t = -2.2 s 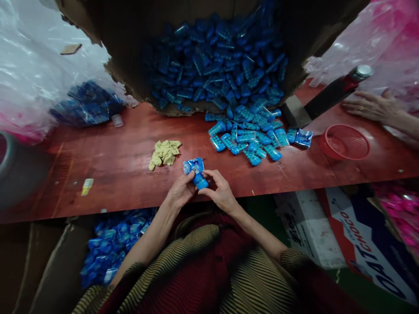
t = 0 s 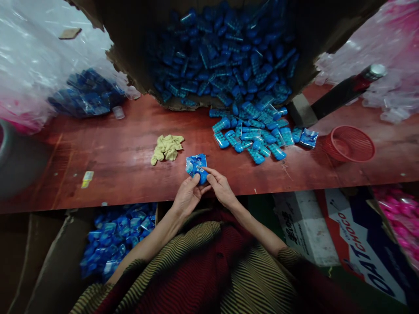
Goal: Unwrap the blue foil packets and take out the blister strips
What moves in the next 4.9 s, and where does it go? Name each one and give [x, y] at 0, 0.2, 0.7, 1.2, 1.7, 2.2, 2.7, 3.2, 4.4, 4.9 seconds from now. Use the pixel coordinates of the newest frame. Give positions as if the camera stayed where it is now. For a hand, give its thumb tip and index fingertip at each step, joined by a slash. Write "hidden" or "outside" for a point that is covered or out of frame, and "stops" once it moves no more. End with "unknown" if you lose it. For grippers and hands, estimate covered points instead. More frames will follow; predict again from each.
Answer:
small blue plastic bottle: [201, 175] [199, 176] [193, 176] [189, 176] [135, 171] [130, 171] stops
blue foil wrapper: [199, 174] [197, 174] [191, 175] [187, 175] [135, 171] [130, 171] stops
small blue plastic bottle: [221, 140] [221, 140] [221, 140] [221, 140] [221, 140] [221, 140] [221, 140] [221, 140] [220, 136] [219, 154]
left hand: [201, 174]/[202, 172] [200, 174]/[201, 174] [200, 176]/[199, 172] [197, 176]/[194, 175] [140, 176]/[124, 172] [170, 150]/[165, 139] [168, 159]/[168, 154] [183, 166]/[173, 158] [194, 164]/[194, 170] [187, 168]/[192, 171]
right hand: [205, 175]/[199, 168] [204, 177]/[197, 168] [199, 184]/[197, 171] [194, 186]/[192, 175] [195, 177]/[197, 159] [172, 151]/[165, 140] [201, 165]/[199, 161] [200, 161]/[198, 161] [214, 143]/[216, 141] [215, 157]/[214, 151]

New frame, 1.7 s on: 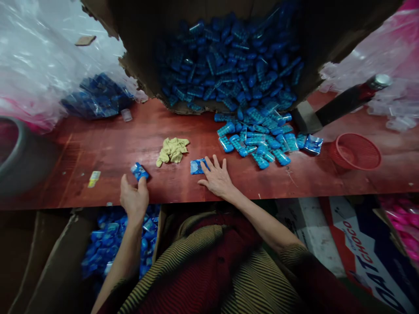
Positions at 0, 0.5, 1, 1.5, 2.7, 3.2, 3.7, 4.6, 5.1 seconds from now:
small blue plastic bottle: [226, 144] [226, 144] [226, 144] [226, 144] [224, 140] [223, 157] [218, 175] [218, 174] [216, 179]
left hand: [145, 177]/[130, 173] [174, 153]/[170, 142] [173, 161]/[173, 156] [187, 168]/[178, 161] [198, 167]/[198, 173] [191, 170]/[196, 174] stops
right hand: [198, 180]/[201, 162] [176, 153]/[170, 142] [205, 168]/[203, 164] [204, 164]/[202, 164] [218, 146]/[220, 144] [219, 161]/[218, 155] [216, 177]/[210, 170] [217, 177]/[213, 169] [214, 182]/[209, 175]

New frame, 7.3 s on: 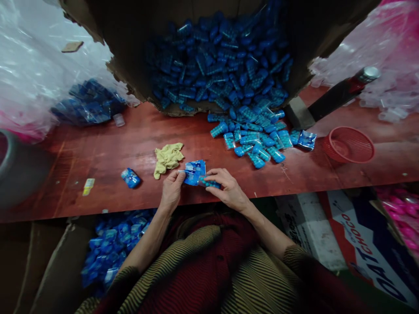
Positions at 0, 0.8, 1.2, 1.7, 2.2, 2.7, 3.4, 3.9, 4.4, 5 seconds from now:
small blue plastic bottle: [209, 182] [208, 183] [207, 185] [206, 183] [203, 184] [205, 182] [199, 183] [204, 179] [204, 176] [204, 173]
blue foil wrapper: [192, 174] [195, 172] [194, 174] [195, 175] [194, 179] [194, 174] [191, 172] [193, 170] [198, 171] [198, 168]
left hand: [186, 172]/[186, 177] [194, 173]/[191, 173] [193, 170]/[189, 167] [196, 170]/[190, 168] [199, 169]/[192, 167] [186, 159]/[196, 164] [195, 169]/[202, 170] [203, 172]/[206, 172] [204, 169]/[207, 172] [168, 152]/[165, 148]
right hand: [207, 187]/[202, 182] [204, 186]/[201, 179] [204, 188]/[200, 180] [203, 187]/[202, 178] [201, 189]/[201, 177] [205, 187]/[203, 174] [206, 188]/[204, 181] [210, 182]/[208, 176] [209, 178]/[209, 173] [213, 174]/[212, 169]

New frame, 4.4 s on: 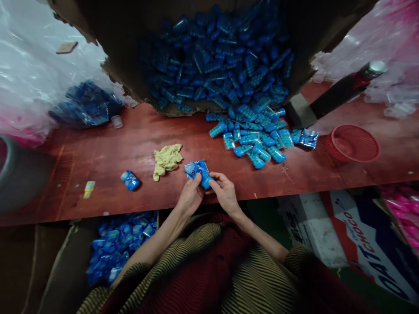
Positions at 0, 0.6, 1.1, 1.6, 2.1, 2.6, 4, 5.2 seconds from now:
small blue plastic bottle: [203, 178] [203, 176] [198, 176] [202, 177] [204, 178] [206, 178] [139, 167] [139, 167]
blue foil wrapper: [196, 173] [197, 170] [194, 173] [199, 174] [203, 175] [204, 176] [139, 167] [139, 167]
left hand: [203, 172]/[206, 175] [166, 155]/[164, 150] [197, 167]/[195, 170] [202, 171]/[201, 166] [204, 173]/[207, 170] [205, 172]/[208, 171] [175, 161]/[170, 151] [191, 169]/[190, 169]
right hand: [208, 180]/[208, 175] [211, 177]/[211, 171] [207, 181]/[205, 176] [209, 179]/[211, 171] [205, 190]/[208, 166] [206, 190]/[208, 166] [176, 155]/[174, 156] [194, 171]/[193, 160]

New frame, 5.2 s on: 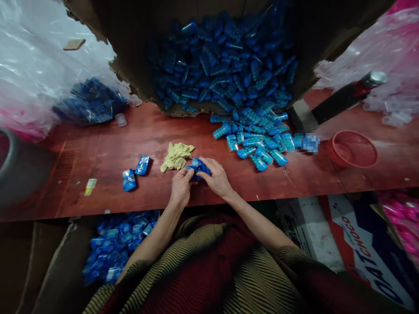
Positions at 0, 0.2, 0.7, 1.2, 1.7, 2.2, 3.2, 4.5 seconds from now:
small blue plastic bottle: [232, 143] [232, 143] [232, 143] [232, 143] [225, 143] [222, 158] [214, 173] [203, 182]
blue foil wrapper: [198, 168] [198, 170] [200, 167] [202, 168] [201, 168] [200, 169] [201, 174] [200, 178]
left hand: [196, 169]/[195, 169] [197, 169]/[195, 169] [203, 164]/[200, 166] [202, 167]/[200, 168] [197, 171]/[198, 177] [198, 169]/[199, 176] [197, 171]/[198, 173] [200, 172]/[202, 169]
right hand: [199, 171]/[197, 160] [201, 168]/[200, 171] [205, 164]/[205, 170] [210, 162]/[211, 174] [223, 149]/[225, 139] [222, 163]/[221, 144] [210, 180]/[213, 167] [205, 191]/[206, 166]

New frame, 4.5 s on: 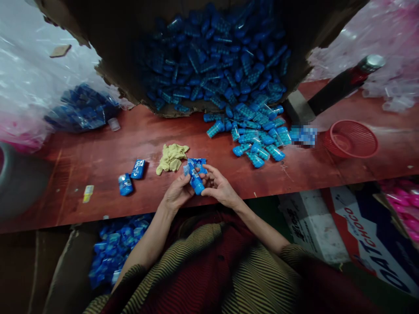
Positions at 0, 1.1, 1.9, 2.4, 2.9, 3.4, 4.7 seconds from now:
small blue plastic bottle: [197, 183] [200, 181] [199, 180] [198, 180] [139, 177] [132, 178] [132, 178]
blue foil wrapper: [195, 179] [197, 178] [196, 177] [196, 178] [138, 176] [131, 177] [131, 177]
crumpled yellow cloth: [172, 158] [172, 158] [172, 158] [172, 158] [172, 158] [168, 151] [170, 147]
left hand: [194, 173]/[197, 170] [199, 176]/[202, 175] [198, 179]/[203, 179] [198, 179]/[204, 181] [141, 178]/[132, 172] [177, 163]/[169, 152] [169, 160]/[168, 149]
right hand: [199, 192]/[200, 167] [206, 185]/[202, 167] [202, 187]/[199, 173] [201, 187]/[200, 177] [194, 172]/[192, 161] [173, 156]/[174, 158] [205, 161]/[207, 159]

